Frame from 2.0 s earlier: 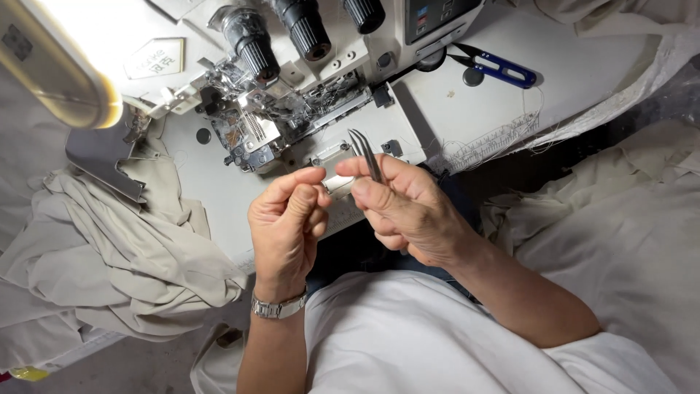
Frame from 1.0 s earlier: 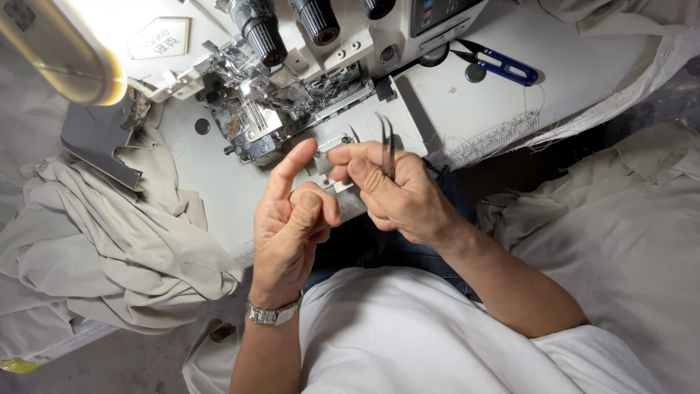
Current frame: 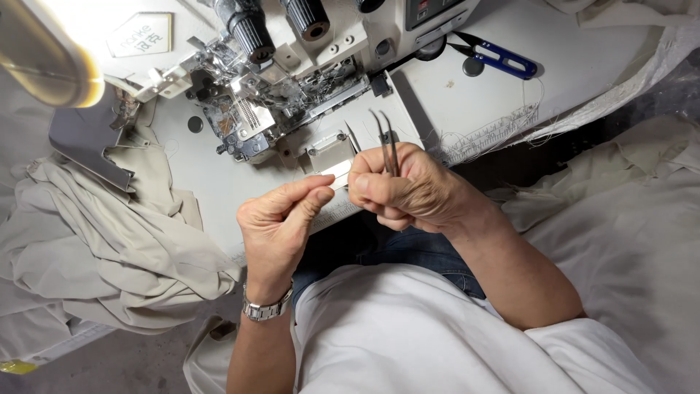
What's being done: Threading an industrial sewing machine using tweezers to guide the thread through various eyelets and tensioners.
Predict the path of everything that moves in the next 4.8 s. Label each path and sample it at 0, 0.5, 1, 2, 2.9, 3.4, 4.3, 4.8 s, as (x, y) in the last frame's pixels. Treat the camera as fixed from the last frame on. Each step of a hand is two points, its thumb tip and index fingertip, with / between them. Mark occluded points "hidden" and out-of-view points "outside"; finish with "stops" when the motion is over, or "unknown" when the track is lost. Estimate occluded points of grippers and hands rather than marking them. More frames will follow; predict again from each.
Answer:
curved metal tweezers: (392, 162) (361, 218) (347, 209) (343, 199) (331, 165) (332, 159) (347, 157) (349, 150)
thin white thread: (340, 184) (283, 157) (293, 162) (298, 153) hidden hidden hidden hidden
left hand: (328, 190)/(325, 178) (269, 160)/(282, 157) (282, 166)/(293, 160) (290, 164)/(297, 151) (281, 176)/(285, 165) (295, 170)/(296, 167) (306, 173)/(293, 179) (318, 173)/(296, 176)
right hand: (353, 183)/(365, 200) (352, 189)/(322, 184) (342, 189)/(314, 202) (336, 177)/(318, 190) (324, 118)/(317, 134) (326, 113)/(319, 130) (337, 119)/(345, 131) (342, 116)/(350, 126)

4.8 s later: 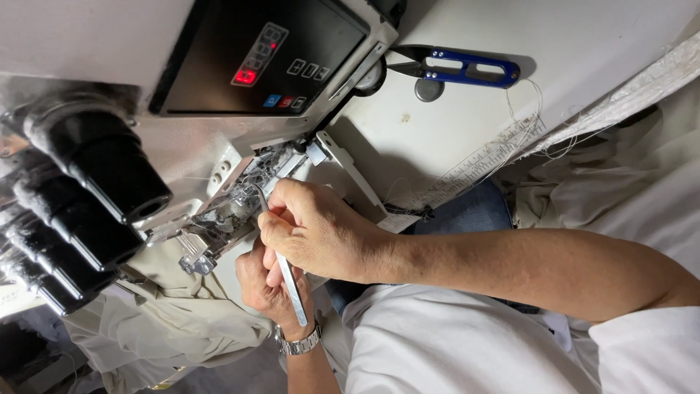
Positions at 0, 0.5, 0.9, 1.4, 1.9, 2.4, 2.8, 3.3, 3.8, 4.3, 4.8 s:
curved metal tweezers: (281, 258) (279, 256) (278, 255) (277, 253) (276, 256) (276, 253) (277, 265) (252, 227) hidden hidden hidden
left hand: (288, 249)/(273, 249) (283, 246)/(274, 246) (283, 244)/(276, 246) (282, 243)/(275, 245) (280, 244)/(277, 248) (285, 245)/(275, 246) (295, 252)/(267, 239) (266, 256)/(263, 250) (264, 260)/(264, 252) stops
right hand: (266, 222)/(277, 230) (268, 222)/(277, 231) (269, 221)/(277, 227) (269, 222)/(278, 229) (268, 221)/(276, 232) (254, 221)/(271, 232) (238, 234)/(257, 243) (255, 228)/(244, 220) (257, 212)/(253, 204) (252, 222)/(247, 213) (250, 216)/(247, 211)

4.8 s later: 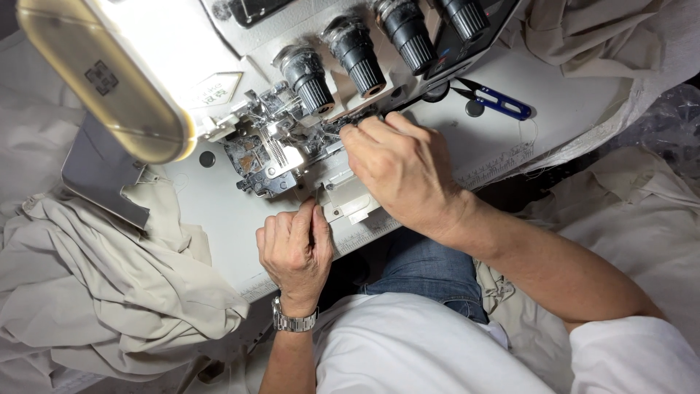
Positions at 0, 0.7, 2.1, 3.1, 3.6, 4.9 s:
curved metal tweezers: hidden (408, 277) hidden (411, 253) (433, 244) (421, 287)
blue thread snips: (494, 100) (494, 100) (494, 100) (380, 237) (415, 207) (398, 253)
thin white thread: hidden (366, 286) (337, 182) (331, 176) stops
left hand: (315, 206)/(314, 202) (343, 287)/(357, 272) (370, 213)/(370, 212) (352, 198)/(356, 196) (350, 202)/(355, 194) (349, 189)/(353, 186)
right hand: (352, 145)/(348, 142) (411, 274)/(404, 275) (516, 102)/(498, 75) (379, 206)/(357, 250) (415, 174)/(384, 209) (396, 216)/(375, 247)

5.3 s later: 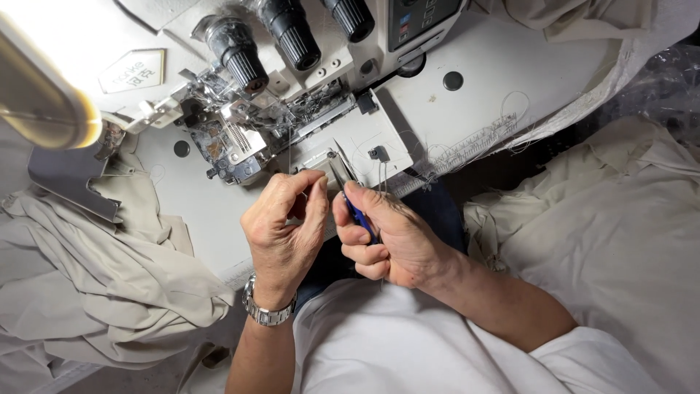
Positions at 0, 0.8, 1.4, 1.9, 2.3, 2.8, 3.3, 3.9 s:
curved metal tweezers: (383, 192) (378, 194) (372, 196) (330, 158) (336, 158) (337, 158) (451, 167) (405, 195)
blue thread snips: (353, 207) (466, 85) stops
left hand: (319, 179)/(324, 176) (329, 183)/(336, 180) (300, 164)/(305, 158) (287, 176)/(293, 168) (289, 175)/(295, 167) (288, 177)/(296, 169) (285, 177)/(293, 169) (274, 181)/(283, 171)
right hand: (354, 179)/(338, 217) (404, 179)/(371, 145) (349, 196)/(333, 186) (306, 154)/(287, 145) (314, 152)/(301, 145) (318, 155)/(305, 147) (453, 147)/(452, 133) (368, 163)/(365, 155)

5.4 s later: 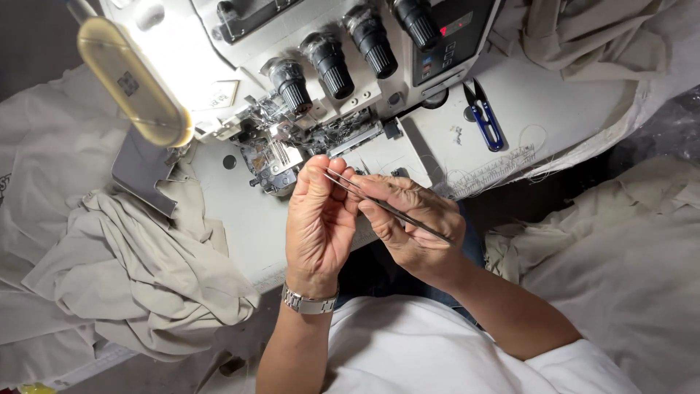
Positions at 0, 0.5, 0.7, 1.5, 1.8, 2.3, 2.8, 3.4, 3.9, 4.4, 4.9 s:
curved metal tweezers: (385, 206) (382, 200) (388, 183) (365, 192) (366, 189) (365, 187) (363, 182) (360, 175) (381, 167) (374, 166) (373, 160)
left hand: (315, 171)/(324, 159) (315, 168)/(324, 156) (317, 166)/(324, 147) (342, 190)/(334, 163) (336, 188)/(330, 162) (332, 187)/(325, 163) (327, 186)/(319, 163) (328, 181)/(320, 158) (320, 186)/(314, 165) (320, 187)/(311, 171) (317, 189)/(310, 174)
right hand: (358, 203)/(364, 184) (354, 193)/(357, 178) (359, 179)/(362, 165) (350, 165)/(336, 155) (350, 164)/(335, 153) (349, 162)/(333, 153) (345, 161)/(335, 149) (338, 159)/(331, 146) (364, 164)/(356, 153) (353, 160)/(347, 146) (353, 158)/(344, 150)

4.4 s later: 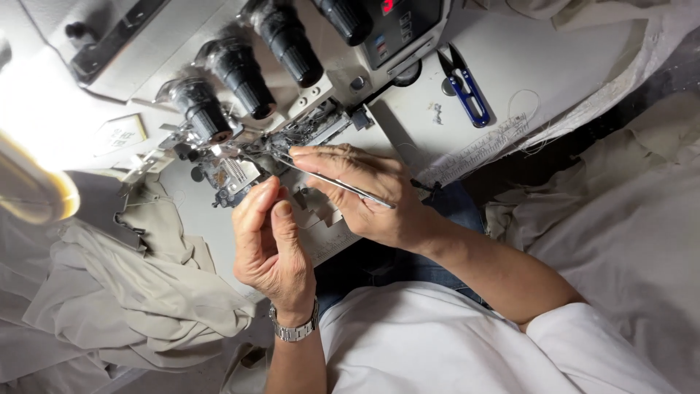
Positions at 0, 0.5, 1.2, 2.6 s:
curved metal tweezers: (331, 181) (330, 173) (368, 172) hidden
blue thread snips: (465, 88) (465, 88) (465, 88) (479, 71)
left hand: (282, 203)/(270, 187) (279, 207)/(269, 192) (331, 258)/(343, 272) (312, 210)/(315, 207)
right hand: (306, 177)/(296, 162) (306, 174)/(294, 166) (348, 193)/(322, 188) (486, 91)/(478, 87)

